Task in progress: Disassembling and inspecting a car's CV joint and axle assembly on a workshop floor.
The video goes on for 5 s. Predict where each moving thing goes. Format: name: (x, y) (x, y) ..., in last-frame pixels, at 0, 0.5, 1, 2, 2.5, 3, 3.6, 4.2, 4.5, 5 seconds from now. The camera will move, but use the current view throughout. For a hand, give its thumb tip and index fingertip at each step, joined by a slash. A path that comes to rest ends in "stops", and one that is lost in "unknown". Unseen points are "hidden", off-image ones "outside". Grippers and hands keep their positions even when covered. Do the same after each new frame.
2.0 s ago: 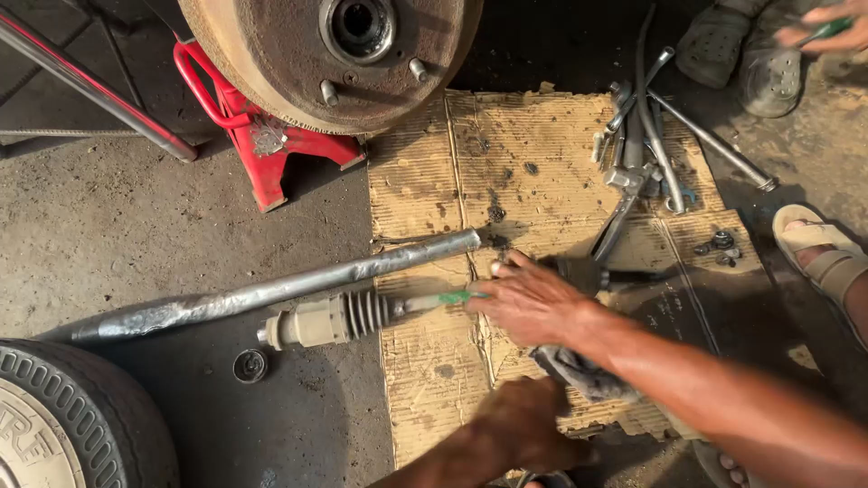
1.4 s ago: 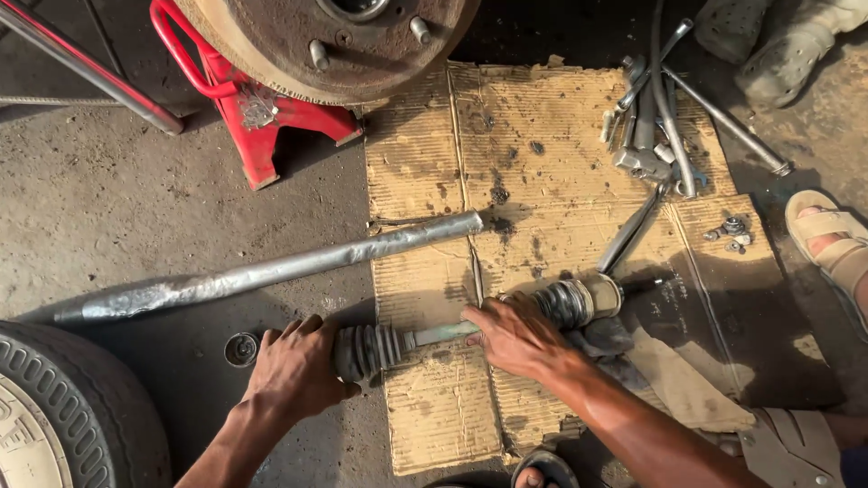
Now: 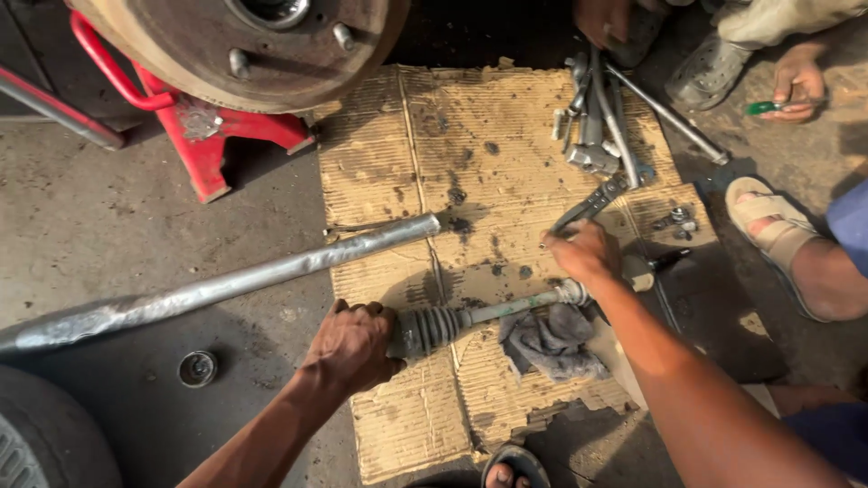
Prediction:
CV axle shaft with rubber boots: (505, 309) (502, 305) (495, 309) (521, 330) (521, 330) (521, 330) (521, 330) (503, 318) (498, 314) (514, 315)
long steel clamp pliers: (594, 205) (587, 221) (488, 333) outside outside outside outside outside outside outside
left hand: (399, 362)/(376, 338) (401, 368)/(379, 319) (392, 364)/(381, 319) (349, 431)/(354, 352) (366, 438)/(437, 428) (388, 460)/(474, 451) (391, 408)/(460, 410) (412, 319)/(410, 336) (406, 321)/(411, 337) (409, 332)/(412, 350)
right hand: (541, 238)/(562, 235) (581, 217)/(580, 215) (533, 397)/(491, 345) (510, 486)/(510, 439) outside (451, 468)/outside outside (482, 448)/(497, 453) outside/(469, 463) outside/(468, 486)

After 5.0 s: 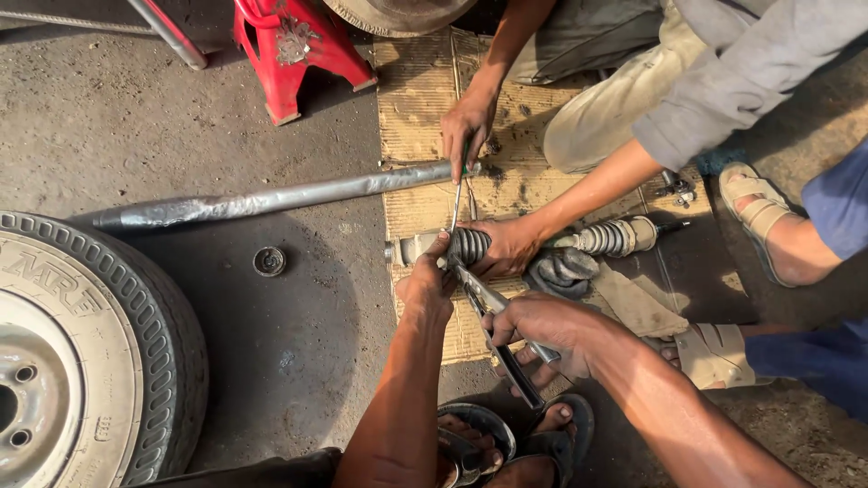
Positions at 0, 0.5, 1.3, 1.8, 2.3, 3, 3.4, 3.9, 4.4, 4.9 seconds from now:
long steel clamp pliers: (502, 325) (496, 330) (479, 322) (471, 324) (466, 318) (465, 325) (465, 322) (499, 343) (573, 300) (537, 321)
left hand: (443, 236)/(440, 256) (444, 252)/(446, 275) (434, 314)/(466, 360) (431, 320)/(474, 352) (443, 307)/(508, 334) (440, 309)/(505, 338) (435, 312)/(497, 313) (450, 285)/(507, 316) (467, 262)/(428, 207) (395, 249)/(421, 190)
right hand: (495, 340)/(487, 332) (487, 335)/(488, 349) (463, 323)/(470, 367) (442, 337)/(482, 356) (432, 332)/(464, 364) (432, 330)/(491, 349) (433, 330)/(482, 352) (485, 333)/(487, 340) (585, 327)/(583, 295) (509, 255)/(506, 210)

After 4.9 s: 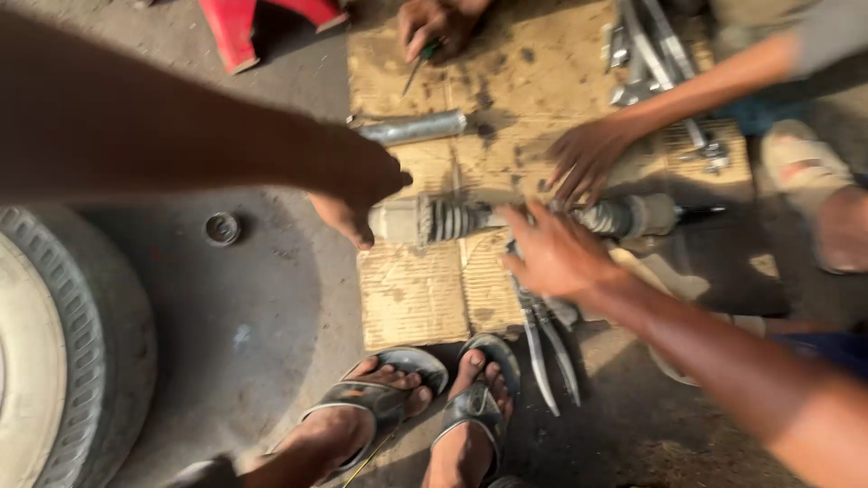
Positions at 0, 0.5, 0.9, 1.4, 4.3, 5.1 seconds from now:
CV axle shaft with rubber boots: (532, 217) (531, 216) (536, 214) (527, 224) (560, 216) (558, 202)
long steel clamp pliers: (540, 332) (540, 332) (540, 332) (540, 332) (540, 332) (539, 305)
metal boot clamp ring: hidden (425, 201) (359, 174) (426, 87) outside outside
left hand: (364, 254)/(399, 182) (437, 242)/(429, 175) (370, 213)/(368, 158) (446, 120)/(432, 63) unknown
right hand: (501, 259)/(500, 205) (447, 236)/(442, 173) (458, 226)/(448, 168) (435, 250)/(435, 190) (477, 225)/(451, 176) (535, 349)/(564, 326)

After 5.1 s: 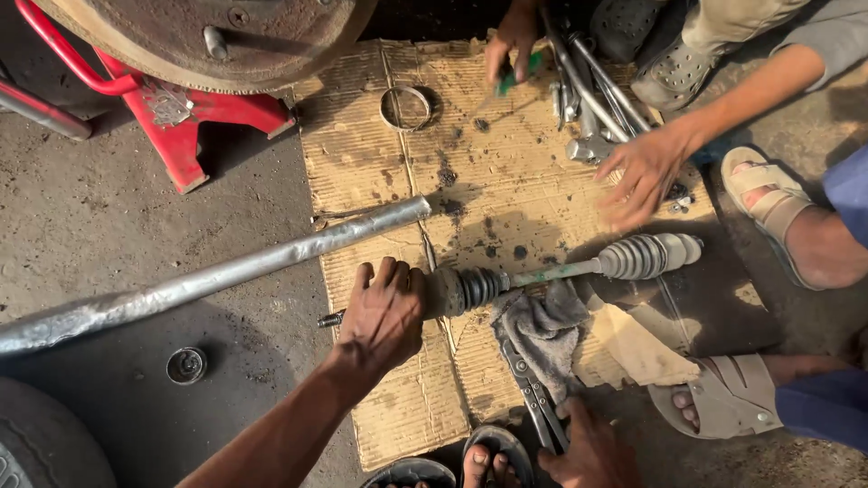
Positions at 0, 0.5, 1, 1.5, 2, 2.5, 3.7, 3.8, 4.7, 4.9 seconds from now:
CV axle shaft with rubber boots: (529, 277) (524, 310) (526, 315) (526, 312) (526, 331) (518, 354) (404, 253) (431, 248) (327, 303) (357, 318)
long steel clamp pliers: (534, 396) (538, 401) (528, 405) (511, 403) (536, 406) (608, 348) (400, 158) (412, 129) (207, 271) (230, 308)
left hand: (407, 321)/(409, 287) (430, 351)/(414, 309) (421, 330)/(417, 315) (424, 308)/(421, 284) (421, 354)/(410, 325) (412, 423)/(402, 378) unknown
right hand: (542, 454)/(565, 414) (547, 469)/(551, 458) (543, 464)/(526, 442) (525, 461)/(507, 442) (555, 462)/(553, 442) (580, 356)/(582, 355) (373, 195)/(385, 184) (398, 194)/(403, 178) (293, 328)/(282, 313) (299, 351)/(289, 341)

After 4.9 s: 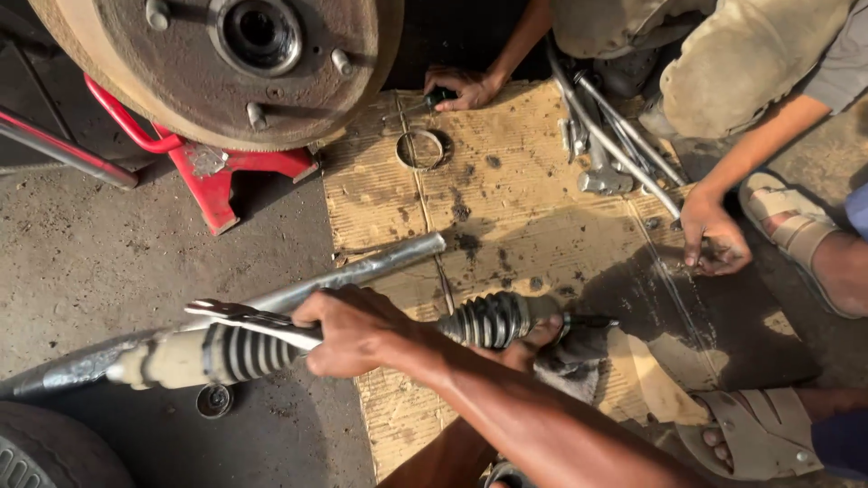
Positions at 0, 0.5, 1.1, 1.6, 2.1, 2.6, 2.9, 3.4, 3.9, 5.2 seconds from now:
CV axle shaft with rubber boots: (380, 339) (356, 335) (370, 328) (378, 318) stops
long steel clamp pliers: (269, 324) (564, 329) (610, 328) (548, 420) (536, 418) (527, 421) (527, 402) (503, 386) (501, 405) (505, 397)
left hand: (544, 326)/(542, 364) (486, 342)/(497, 343) (514, 364)/(491, 300) (515, 397)/(520, 392) (513, 400)/(517, 407) (505, 405)/(511, 404) (509, 396)/(512, 396) (491, 393)/(516, 439) (492, 390)/(539, 405) (508, 395)/(545, 427)
right hand: (328, 367)/(319, 357) (569, 430)/(546, 379) (671, 442)/(627, 383) (554, 458)/(550, 424) (531, 447)/(533, 437) (518, 407)/(524, 439) (521, 405)/(513, 437) (503, 393)/(509, 450) (471, 419)/(513, 460) (473, 422)/(501, 446)

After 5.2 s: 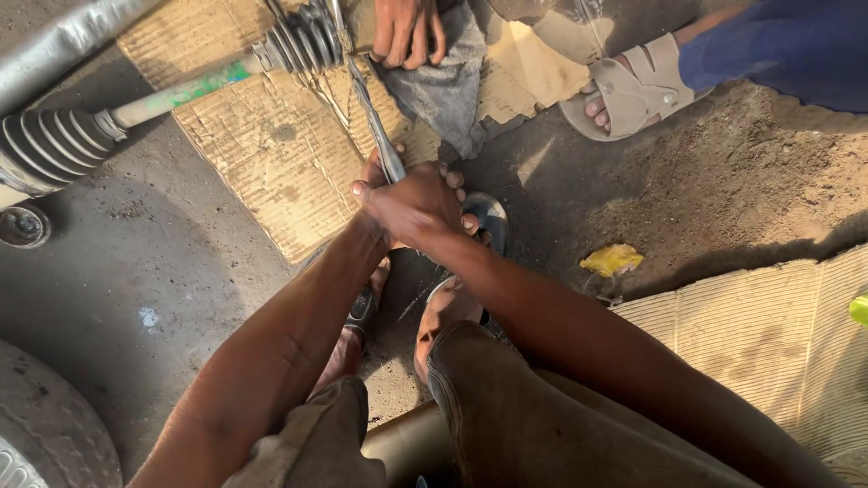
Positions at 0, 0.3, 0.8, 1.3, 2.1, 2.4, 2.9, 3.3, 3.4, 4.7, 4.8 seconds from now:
CV axle shaft with rubber boots: (190, 89) (190, 89) (190, 89) (190, 89) (190, 89) (175, 112) (178, 112) (182, 114) (183, 114) (180, 112) (175, 111)
long steel clamp pliers: (385, 152) (389, 160) (399, 158) (389, 174) (428, 190) (416, 169) (471, 134) (505, 110) (513, 127) (503, 246) (503, 246)
left hand: (390, 150)/(439, 170) (399, 161)/(439, 177) (407, 168)/(419, 168) (387, 169)/(404, 172) (346, 99)/(311, 66) (349, 41)/outside (352, 85)/outside (346, 97)/outside (343, 97)/outside (336, 89)/outside (342, 82)/outside
right hand: (351, 190)/(395, 206) (362, 205)/(400, 219) (375, 214)/(411, 226) (357, 215)/(388, 243) (422, 204)/(415, 204) (417, 206)/(410, 210) (507, 194)/(490, 190) (578, 163)/(585, 174) (592, 170)/(596, 179) (360, 82)/(347, 65) (369, 84)/(350, 72)

